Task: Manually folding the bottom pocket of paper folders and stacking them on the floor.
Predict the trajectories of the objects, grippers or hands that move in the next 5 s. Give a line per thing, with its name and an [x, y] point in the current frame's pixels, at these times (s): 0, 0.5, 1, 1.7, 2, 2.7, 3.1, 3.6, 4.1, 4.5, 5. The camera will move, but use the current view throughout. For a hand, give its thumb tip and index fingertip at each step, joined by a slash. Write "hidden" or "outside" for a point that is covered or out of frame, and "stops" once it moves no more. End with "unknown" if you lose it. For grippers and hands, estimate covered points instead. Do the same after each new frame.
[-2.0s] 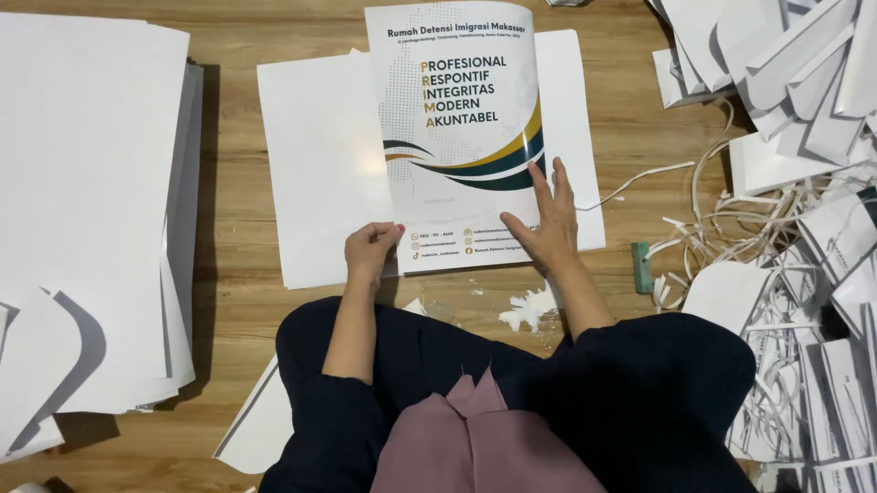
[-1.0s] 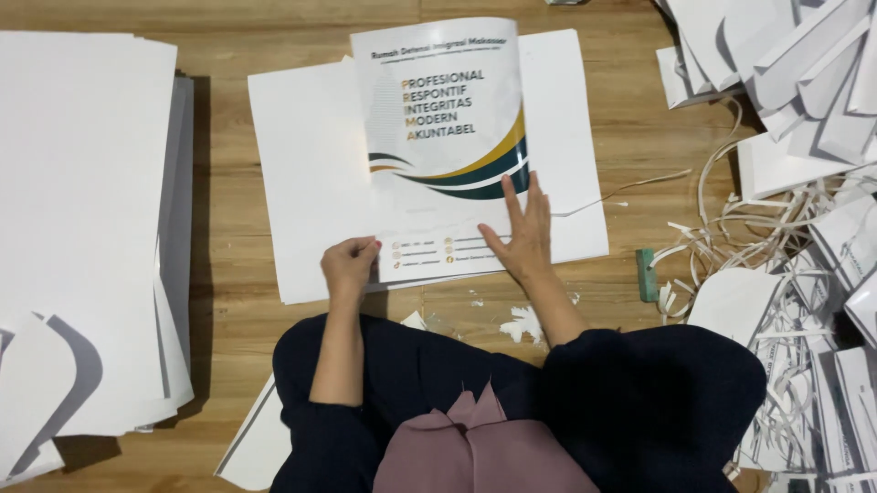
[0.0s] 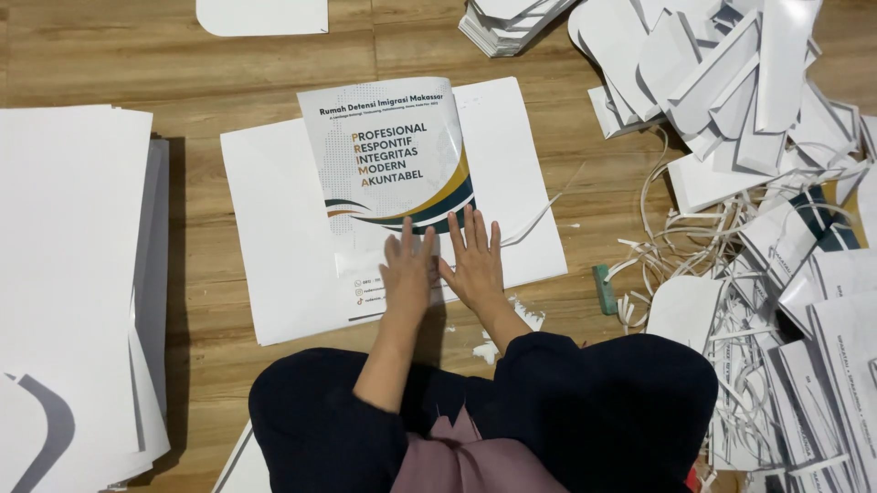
printed paper folder: [393, 196] [391, 192] [399, 203] [399, 205] [399, 207] [427, 207] [432, 207] [436, 206] [802, 114] [698, 127] [705, 133]
thin white paper strip: [534, 222] [593, 185] stops
left hand: [424, 284]/[427, 234] [419, 281]/[433, 226] [408, 286]/[435, 227] [424, 286]/[431, 231] [431, 287]/[419, 244] [422, 302]/[405, 270] [405, 302]/[378, 274] [386, 293]/[354, 272] [367, 283]/[370, 273] [380, 286]/[381, 277] [393, 292]/[393, 282]
right hand: [435, 257]/[449, 216] [473, 275]/[511, 220] [447, 100]/[504, 43] [482, 305]/[514, 242] [459, 303]/[490, 273] [491, 281]/[490, 272] [496, 285]/[498, 273] [503, 276]/[506, 261] [746, 289]/[760, 273] [704, 277]/[714, 263] [709, 281]/[719, 267]

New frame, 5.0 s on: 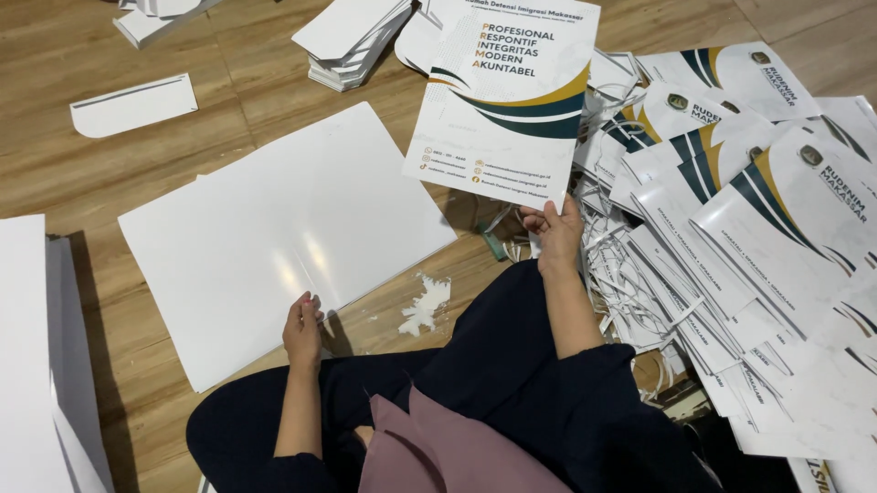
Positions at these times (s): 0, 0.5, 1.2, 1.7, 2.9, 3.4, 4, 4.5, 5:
printed paper folder: [507, 96] [617, 106] stops
printed paper folder: [288, 242] [288, 237] [261, 234] [263, 239] [260, 231] stops
white paper pocket flap: outside outside outside outside outside [295, 298] [305, 261] [302, 241] [302, 241]
left hand: [307, 301]/[308, 296] [308, 302]/[297, 294] [122, 367]/[56, 351] outside outside [279, 278]/[268, 294] [328, 307]/[327, 307] [404, 322]/[400, 305] [394, 322]/[383, 300]
right hand: [551, 202]/[555, 189] [434, 224]/[443, 214] [414, 253]/[430, 234] [421, 253]/[429, 237] [439, 208]/[453, 185] [347, 301]/[340, 294] [343, 323]/[342, 311] [411, 268]/[359, 255] [423, 269]/[353, 254]

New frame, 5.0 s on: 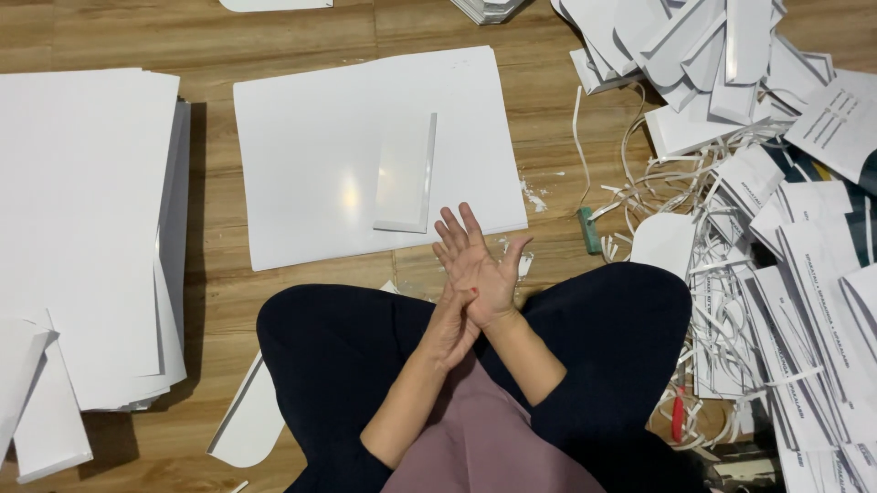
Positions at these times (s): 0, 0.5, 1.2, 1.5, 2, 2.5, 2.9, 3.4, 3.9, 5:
white paper pocket flap: [406, 173] [406, 173] [406, 173] [406, 173] [404, 172] [393, 179] [390, 181] [384, 178] [382, 182] [389, 186]
left hand: [479, 280]/[470, 254] [480, 283]/[467, 240] [475, 276]/[464, 251] [467, 258]/[459, 241] [360, 231]/[352, 231] [387, 239]/[387, 241] [388, 237]/[389, 241] [388, 236]/[389, 240] [389, 239]/[390, 242] [377, 238]/[380, 240]
right hand: [534, 238]/[462, 199] [538, 238]/[464, 192] [509, 228]/[444, 188] [497, 220]/[437, 181] [387, 233]/[390, 226] [391, 241]/[396, 241] stops

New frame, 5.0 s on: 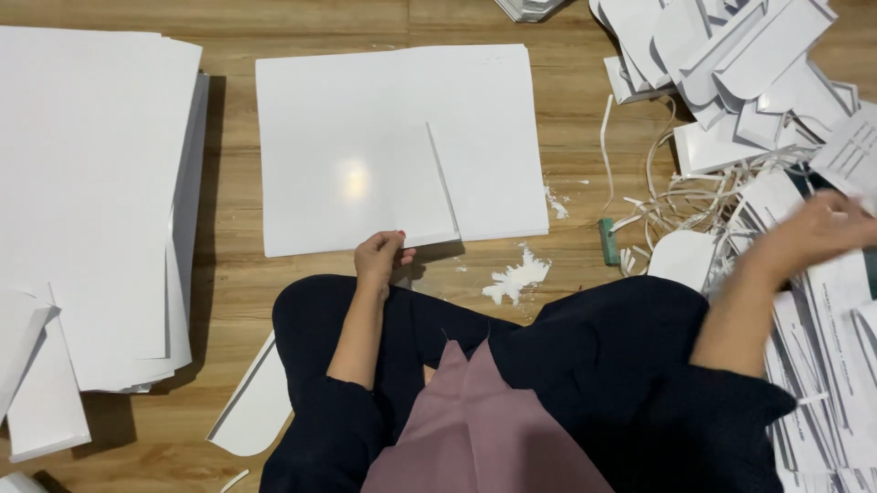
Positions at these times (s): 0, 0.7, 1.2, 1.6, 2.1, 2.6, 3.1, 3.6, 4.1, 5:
printed paper folder: [395, 145] [395, 145] [395, 145] [395, 145] [395, 145] [395, 145] [395, 145] [395, 145] [395, 145] [427, 154]
white paper pocket flap: [418, 185] [473, 177] [473, 187] [481, 204] [485, 210] [485, 211] [485, 211] [486, 211] [486, 212] [514, 184]
left hand: [402, 237]/[405, 240] [411, 208]/[397, 210] [411, 216]/[405, 216] [425, 230]/[418, 230] [432, 234]/[424, 234] [430, 236]/[423, 236] [429, 235]/[423, 235] [430, 236]/[423, 236] [432, 237]/[425, 236] [525, 242]/[517, 213]

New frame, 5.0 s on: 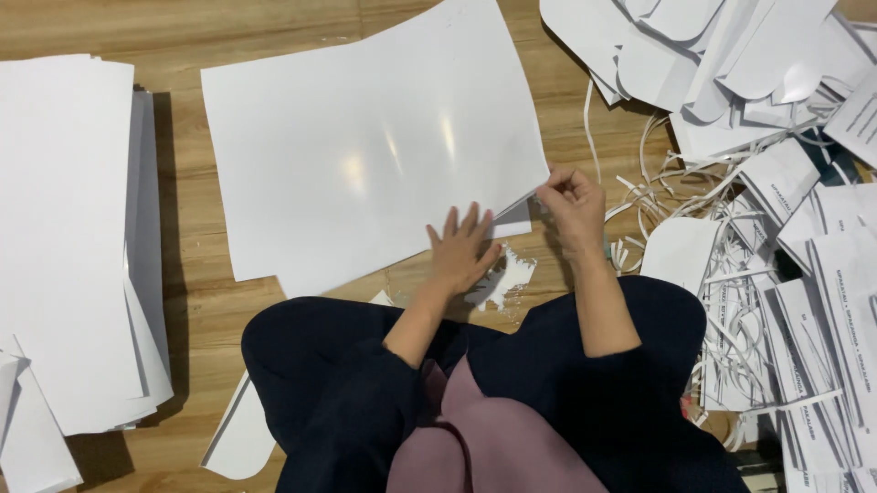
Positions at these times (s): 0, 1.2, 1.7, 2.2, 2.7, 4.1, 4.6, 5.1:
printed paper folder: [391, 153] [358, 143] [338, 146] [343, 137] [345, 134] [341, 175] [344, 178] [356, 176]
white paper pocket flap: [482, 181] [456, 181] stops
small green creasing tool: [598, 233] [598, 233] [441, 207] [538, 154] [644, 143] [693, 198] stops
thin white paper strip: [588, 126] [588, 126] [491, 161] [489, 152] [583, 81] [561, 99] stops
left hand: [496, 246]/[488, 213] [373, 242]/[355, 210] [379, 227]/[393, 205] [384, 226]/[392, 204] [392, 226]/[390, 198] [320, 226]/[298, 229] [322, 213]/[300, 222] [325, 218]/[299, 218]
right hand: [537, 189]/[544, 183] [546, 189]/[564, 173] [451, 220]/[453, 207] [527, 168]/[535, 158] [596, 143]/[634, 134] [370, 196]/[378, 148] [329, 105]/[343, 59] [432, 225]/[457, 201]

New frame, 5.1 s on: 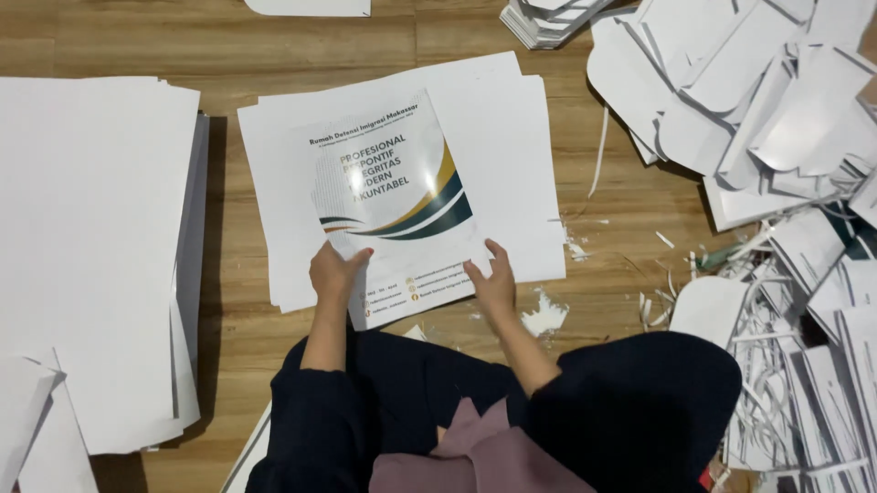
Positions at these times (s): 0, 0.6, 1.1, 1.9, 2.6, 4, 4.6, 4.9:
printed paper folder: [391, 208] [659, 262] outside outside outside hidden hidden hidden
white glossy folder sheet: [491, 157] [387, 173] [377, 182] [371, 170] [370, 182] [385, 185] [402, 169] [405, 168]
left hand: [365, 251]/[337, 248] [386, 283]/[367, 254] [380, 288]/[346, 254] [381, 292]/[364, 264] [384, 304]/[373, 278] [384, 292]/[374, 271] [192, 401]/[188, 392] [263, 424]/[248, 413]
right hand: [470, 267]/[493, 245] [855, 296]/[875, 302] [535, 246]/[563, 234] [525, 276]/[538, 253] [690, 254]/[686, 246] [652, 211]/[670, 205] [497, 316]/[494, 296] [502, 314]/[499, 296]

